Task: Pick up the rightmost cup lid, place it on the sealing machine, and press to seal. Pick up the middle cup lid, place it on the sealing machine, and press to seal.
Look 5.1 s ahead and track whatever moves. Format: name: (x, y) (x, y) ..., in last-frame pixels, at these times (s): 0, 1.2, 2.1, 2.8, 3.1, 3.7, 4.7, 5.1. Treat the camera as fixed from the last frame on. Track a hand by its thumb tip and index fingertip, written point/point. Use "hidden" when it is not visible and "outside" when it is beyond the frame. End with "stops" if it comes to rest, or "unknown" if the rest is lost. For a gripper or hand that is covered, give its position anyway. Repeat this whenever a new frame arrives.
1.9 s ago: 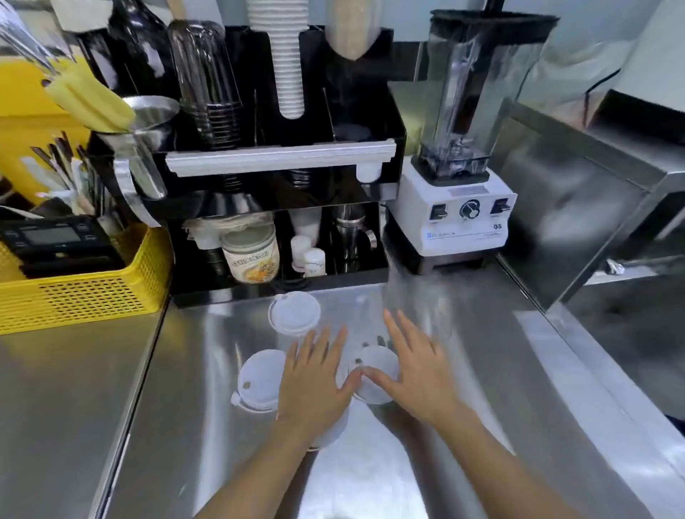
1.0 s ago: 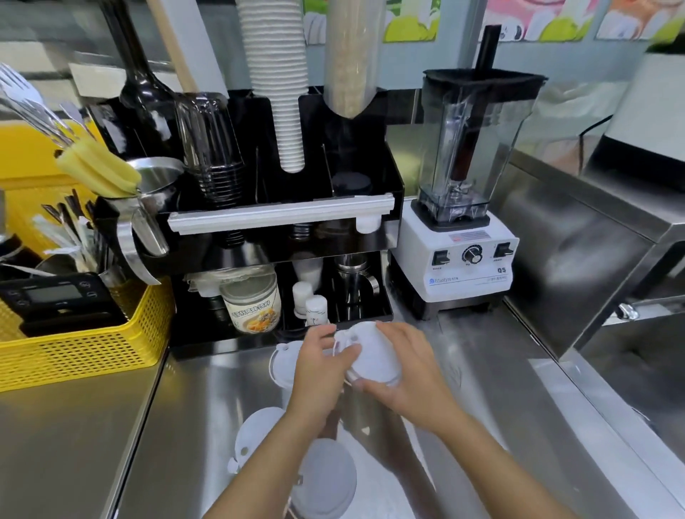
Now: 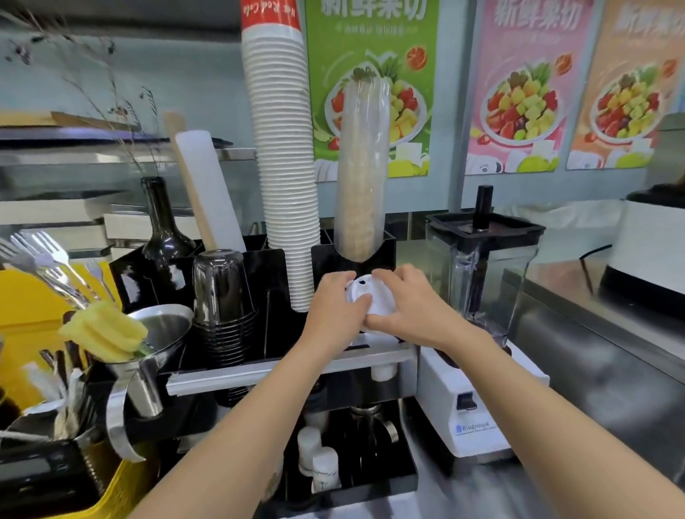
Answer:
white plastic cup lid: (370, 297) (371, 343) (366, 375) hidden hidden hidden hidden hidden
white plastic cup lid: outside outside outside outside outside outside (380, 301) (375, 325)
left hand: (368, 290)/(357, 273) (353, 333)/(363, 341) (322, 485)/(306, 419) outside outside outside (367, 314)/(366, 283) (366, 327)/(365, 317)
right hand: (357, 314)/(366, 274) (379, 332)/(377, 339) (317, 480)/(339, 377) outside outside outside/(371, 501) (370, 313)/(376, 282) (366, 333)/(371, 316)

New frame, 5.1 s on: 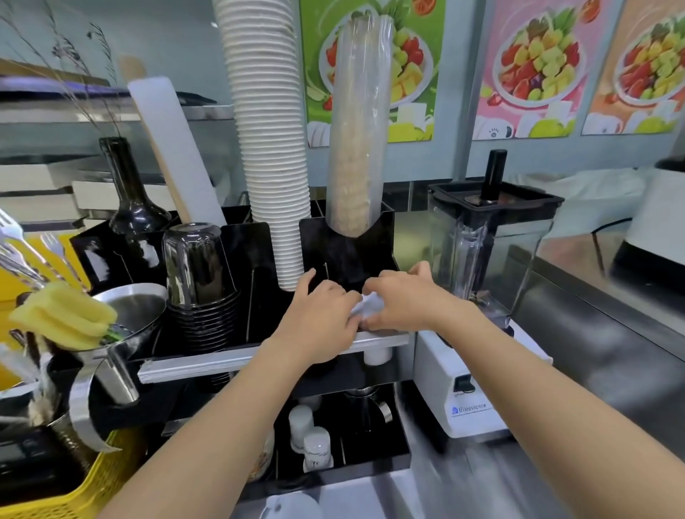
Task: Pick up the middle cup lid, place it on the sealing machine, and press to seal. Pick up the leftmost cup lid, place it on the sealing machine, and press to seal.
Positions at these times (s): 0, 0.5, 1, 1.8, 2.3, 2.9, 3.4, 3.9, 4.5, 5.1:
white plastic cup lid: (369, 306) (368, 317) (369, 313) (369, 323) (369, 323) (369, 323) (369, 323) (369, 323) hidden hidden
white plastic cup lid: outside outside outside outside outside outside outside outside (368, 338) (367, 302)
left hand: (358, 308)/(359, 296) (359, 314)/(345, 333) (363, 312)/(346, 333) (371, 332)/(360, 328) (272, 517)/(263, 448) outside outside outside (330, 334)/(317, 294) (354, 304)/(354, 281)
right hand: (358, 315)/(365, 296) (382, 311)/(387, 323) (373, 316)/(365, 317) (364, 306)/(361, 296) outside/(305, 416) outside outside outside (353, 357)/(367, 299) (354, 314)/(366, 286)

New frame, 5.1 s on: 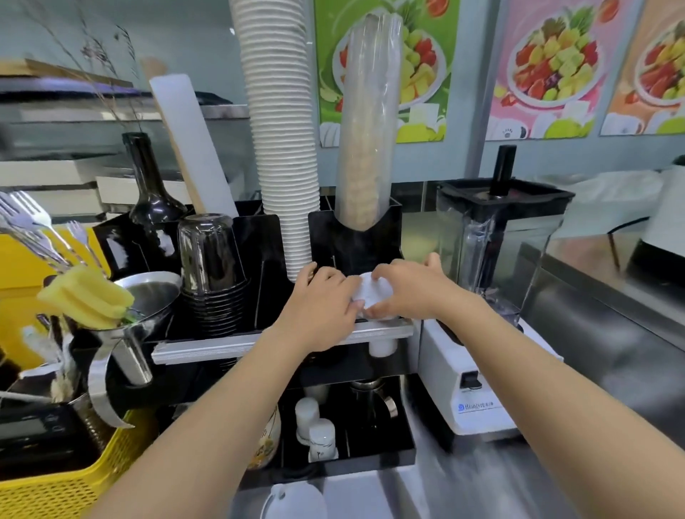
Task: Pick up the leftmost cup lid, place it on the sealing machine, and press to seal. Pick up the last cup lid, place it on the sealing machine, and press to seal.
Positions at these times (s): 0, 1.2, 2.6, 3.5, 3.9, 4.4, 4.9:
white plastic cup lid: (374, 293) (371, 306) (375, 313) (375, 313) (375, 313) (375, 313) hidden
white plastic cup lid: (294, 505) (294, 505) (294, 505) (294, 505) (297, 516) (318, 431) (369, 292)
left hand: (361, 294)/(361, 273) (360, 304)/(348, 318) (367, 310)/(359, 306) outside/(268, 486) (280, 507)/(272, 488) (299, 434)/(299, 408) (344, 284)/(332, 251)
right hand: (360, 305)/(373, 279) (379, 316)/(361, 293) (359, 295)/(368, 263) outside/(307, 468) outside/(299, 474) (304, 479)/(323, 401) (354, 317)/(370, 269)

